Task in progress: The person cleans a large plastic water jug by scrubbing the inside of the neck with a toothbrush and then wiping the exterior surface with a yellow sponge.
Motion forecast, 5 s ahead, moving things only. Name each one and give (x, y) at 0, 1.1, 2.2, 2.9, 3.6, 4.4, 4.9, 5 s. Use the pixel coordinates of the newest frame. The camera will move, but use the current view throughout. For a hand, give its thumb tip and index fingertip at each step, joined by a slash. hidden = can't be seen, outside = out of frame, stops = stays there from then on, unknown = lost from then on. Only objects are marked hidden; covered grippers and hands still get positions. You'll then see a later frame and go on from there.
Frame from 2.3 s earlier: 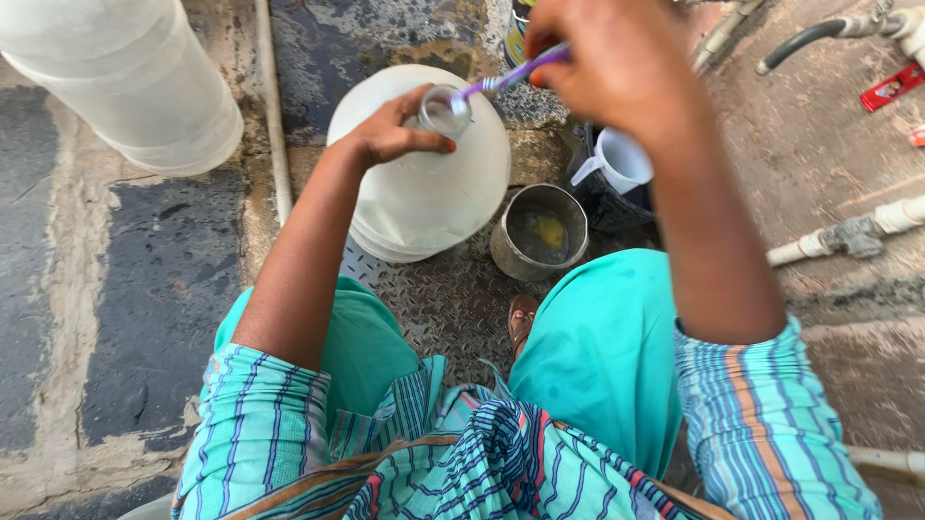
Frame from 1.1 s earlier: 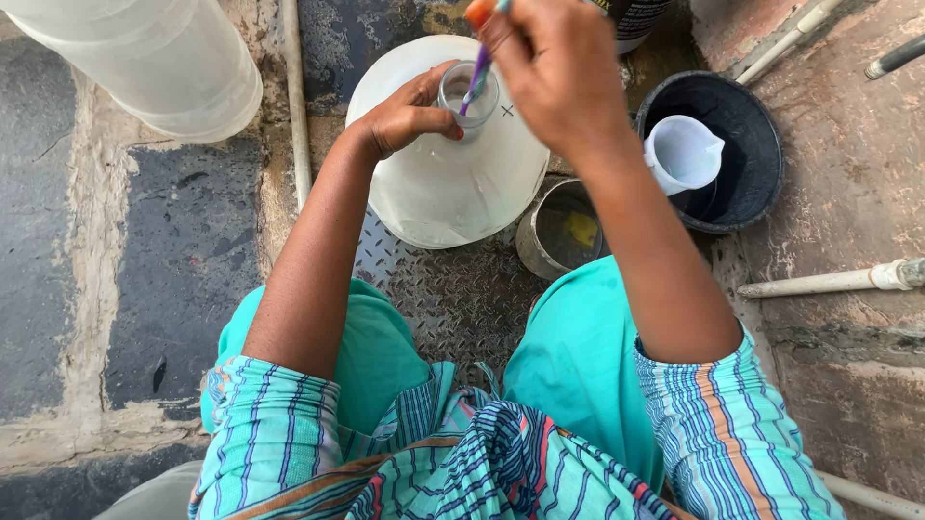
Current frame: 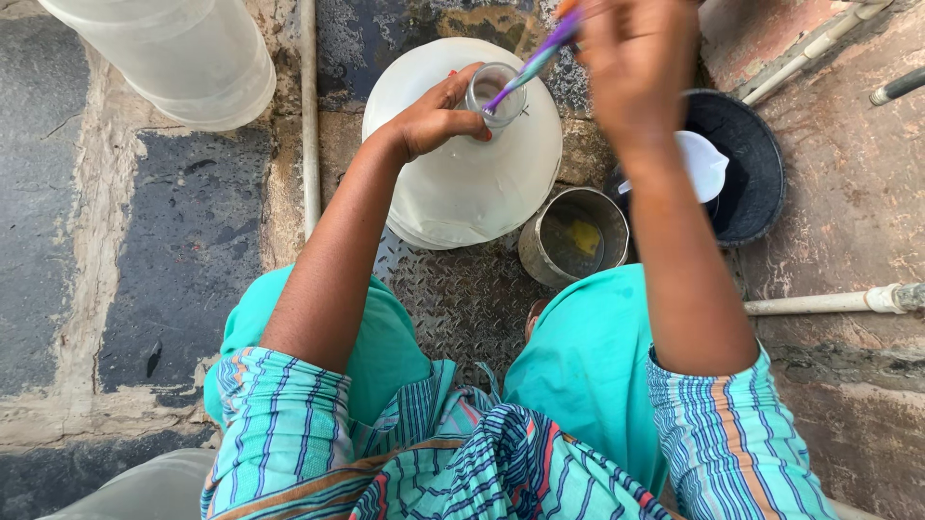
large translucent plastic water jug: (464, 144) (465, 147) (460, 143) (457, 147) (452, 145) (445, 136) stops
purple and teal toothbrush: (535, 64) (555, 59) (563, 61) (507, 78) (487, 88) (471, 105) (484, 88) (476, 104)
left hand: (481, 138)/(500, 77) (455, 144)/(484, 62) (479, 147)/(487, 80) (487, 151)/(486, 78) (491, 139)/(465, 50) (455, 138)/(475, 55) (440, 140)/(474, 75) (440, 140)/(471, 65)
right hand: (585, 3)/(567, 27) outside/(630, 32) (623, 6)/(590, 28) (530, 40)/(521, 55) (481, 45)/(490, 62) (470, 61)/(477, 85) (510, 50)/(494, 62) (469, 56)/(480, 77)

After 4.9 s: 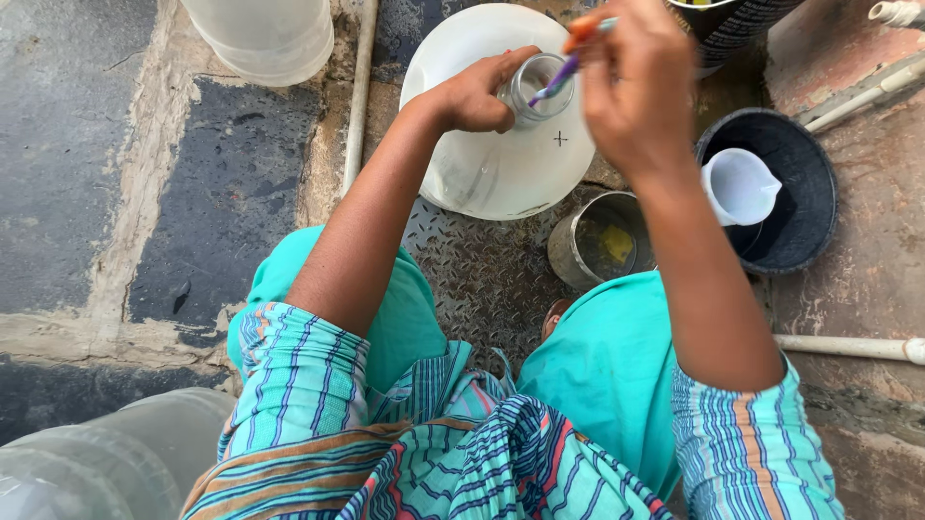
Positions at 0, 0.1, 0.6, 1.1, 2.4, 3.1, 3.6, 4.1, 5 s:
purple and teal toothbrush: (564, 72) (549, 88) (560, 96) (568, 83) (564, 78) (558, 83) (601, 71) (606, 71) (577, 83)
left hand: (496, 122)/(541, 60) (496, 122)/(540, 49) (499, 128)/(547, 58) (497, 128)/(544, 59) (522, 143)/(544, 62) (519, 143)/(543, 48) (508, 129)/(544, 55) (508, 132)/(545, 57) (507, 138)/(551, 84)
right hand: (601, 35)/(579, 46) (553, 37)/(558, 61) (569, 57)/(574, 63) (584, 42)/(585, 55) (584, 23)/(573, 58) (571, 28)/(565, 57) (647, 48)/(625, 61) (650, 40)/(629, 53) (604, 38)/(597, 52)

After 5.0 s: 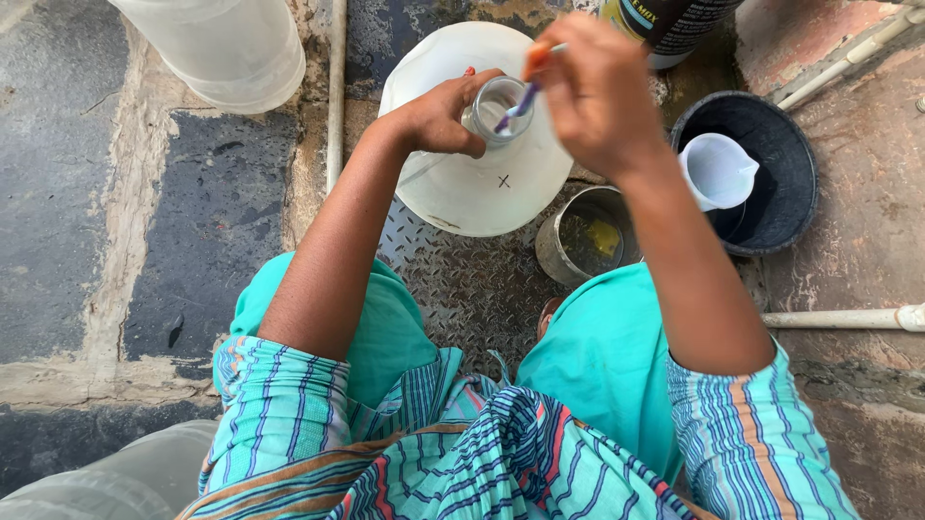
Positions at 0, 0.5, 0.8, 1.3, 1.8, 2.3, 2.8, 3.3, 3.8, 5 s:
large translucent plastic water jug: (478, 130) (476, 122) (470, 129) (483, 136) (479, 132) (482, 128) (480, 127) (476, 126) (478, 122) (492, 113)
purple and teal toothbrush: (526, 98) (507, 81) (522, 90) (516, 106) (566, 80) (567, 71) (558, 79) (555, 81) (531, 88) (534, 79)
left hand: (476, 151)/(514, 94) (531, 127)/(509, 41) (514, 145)/(523, 58) (513, 159)/(523, 92) (496, 144)/(518, 82) (492, 140)/(519, 76) (491, 140)/(519, 74) (488, 143)/(517, 86) (488, 146)/(520, 85) (532, 128)/(509, 45)
right hand: (545, 53)/(543, 65) (524, 43)/(516, 66) (543, 40)/(528, 71) (526, 67)/(526, 82) (621, 38)/(590, 59) (626, 25)/(590, 50) (608, 50)/(589, 64) (593, 44)/(578, 56) (549, 49)/(547, 60) (555, 31)/(542, 54)

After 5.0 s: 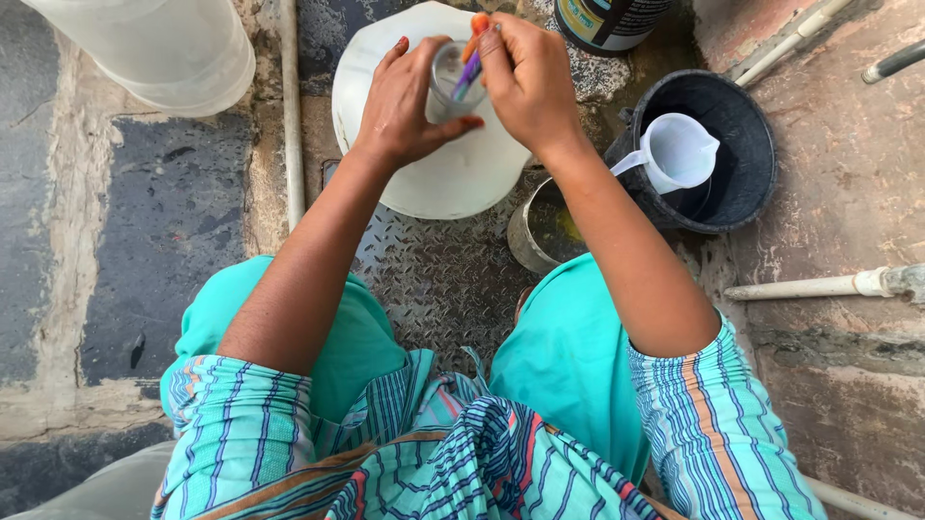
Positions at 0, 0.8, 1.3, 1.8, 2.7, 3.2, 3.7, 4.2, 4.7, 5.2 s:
large translucent plastic water jug: (435, 111) (434, 125) (424, 123) (417, 124) (418, 123) (416, 125) (419, 130) (420, 128) (419, 128) (427, 129)
purple and teal toothbrush: (468, 75) (456, 108) (478, 84) (478, 86) (457, 90) (448, 99) (446, 108) (444, 108) (447, 119) (449, 120)
left hand: (479, 123)/(445, 38) (455, 158)/(458, 102) (446, 150)/(464, 65) (435, 138)/(453, 68) (429, 130)/(448, 65) (432, 137)/(453, 76) (432, 141)/(458, 65) (430, 141)/(456, 54) (430, 144)/(464, 90) (431, 146)/(463, 76)
right hand: (483, 23)/(475, 48) (445, 70)/(465, 82) (506, 40)/(495, 53) (501, 60)/(490, 72) (465, 47)/(462, 58) (433, 51)/(442, 64) (431, 55)/(443, 73) (445, 62)/(449, 72) (442, 79)/(455, 95) (437, 112)/(454, 94)

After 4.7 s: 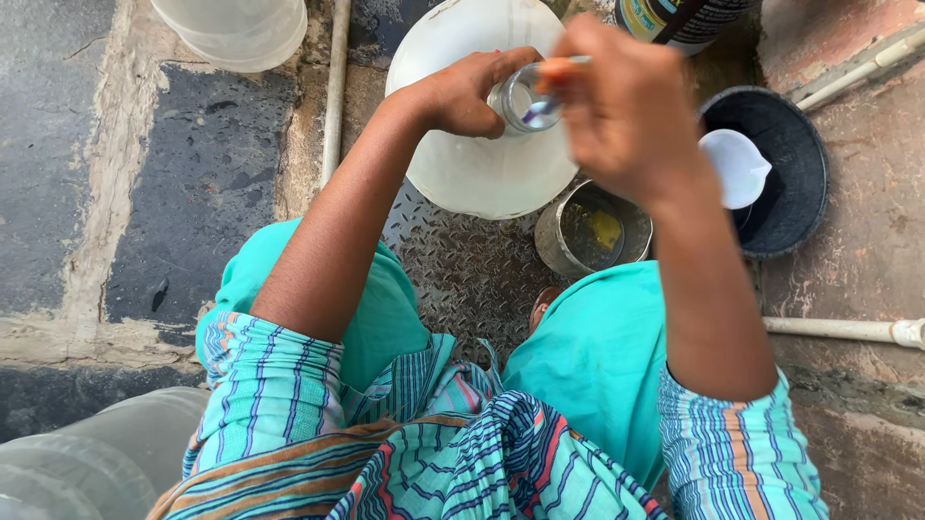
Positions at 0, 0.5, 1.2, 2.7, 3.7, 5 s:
purple and teal toothbrush: (549, 100) (533, 104) (564, 63) (541, 92) (574, 81) (536, 95)
left hand: (494, 127)/(539, 78) (493, 130)/(539, 65) (539, 129)/(540, 40) (494, 125)/(544, 62) (485, 108)/(522, 59) (482, 117)/(520, 71)
right hand: (557, 57)/(562, 77) (524, 94)/(544, 78) (608, 13)/(578, 41) (550, 54)/(559, 74) (626, 64)/(602, 62) (549, 68)/(558, 79)

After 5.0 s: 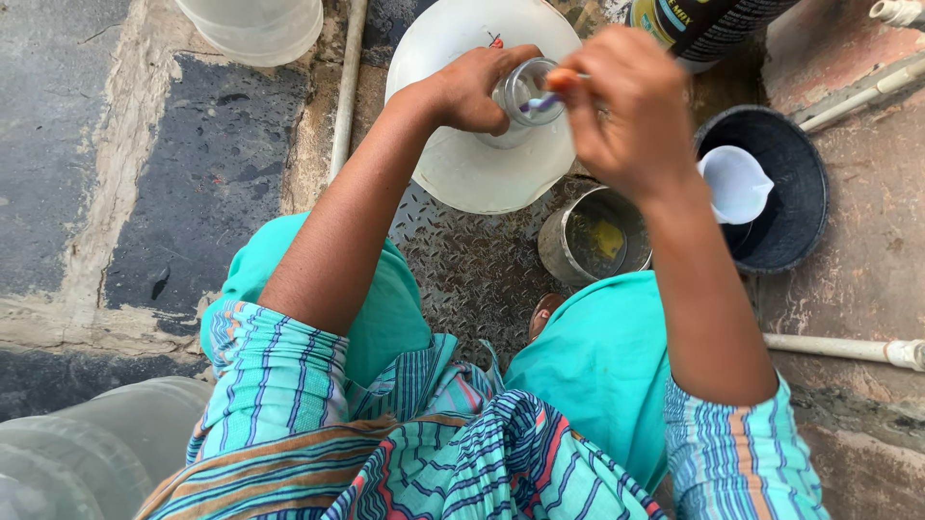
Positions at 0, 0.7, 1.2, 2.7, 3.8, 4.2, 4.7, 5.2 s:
large translucent plastic water jug: (487, 105) (487, 102) (488, 95) (507, 106) (497, 101) (500, 98) (501, 96) (485, 111)
purple and teal toothbrush: (551, 98) (548, 101) (552, 83) (590, 76) (572, 90) (537, 97) (566, 98) (550, 110)
left hand: (493, 119)/(532, 73) (493, 123)/(532, 77) (546, 117)/(533, 29) (502, 131)/(547, 63) (496, 132)/(543, 63) (497, 135)/(540, 62) (520, 140)/(548, 47) (517, 148)/(555, 72)
right hand: (564, 72)/(573, 83) (550, 73)/(559, 80) (561, 51)/(559, 61) (637, 48)/(612, 65) (592, 69)/(588, 77) (537, 78)/(551, 84) (588, 89)/(588, 95) (559, 95)/(558, 95)

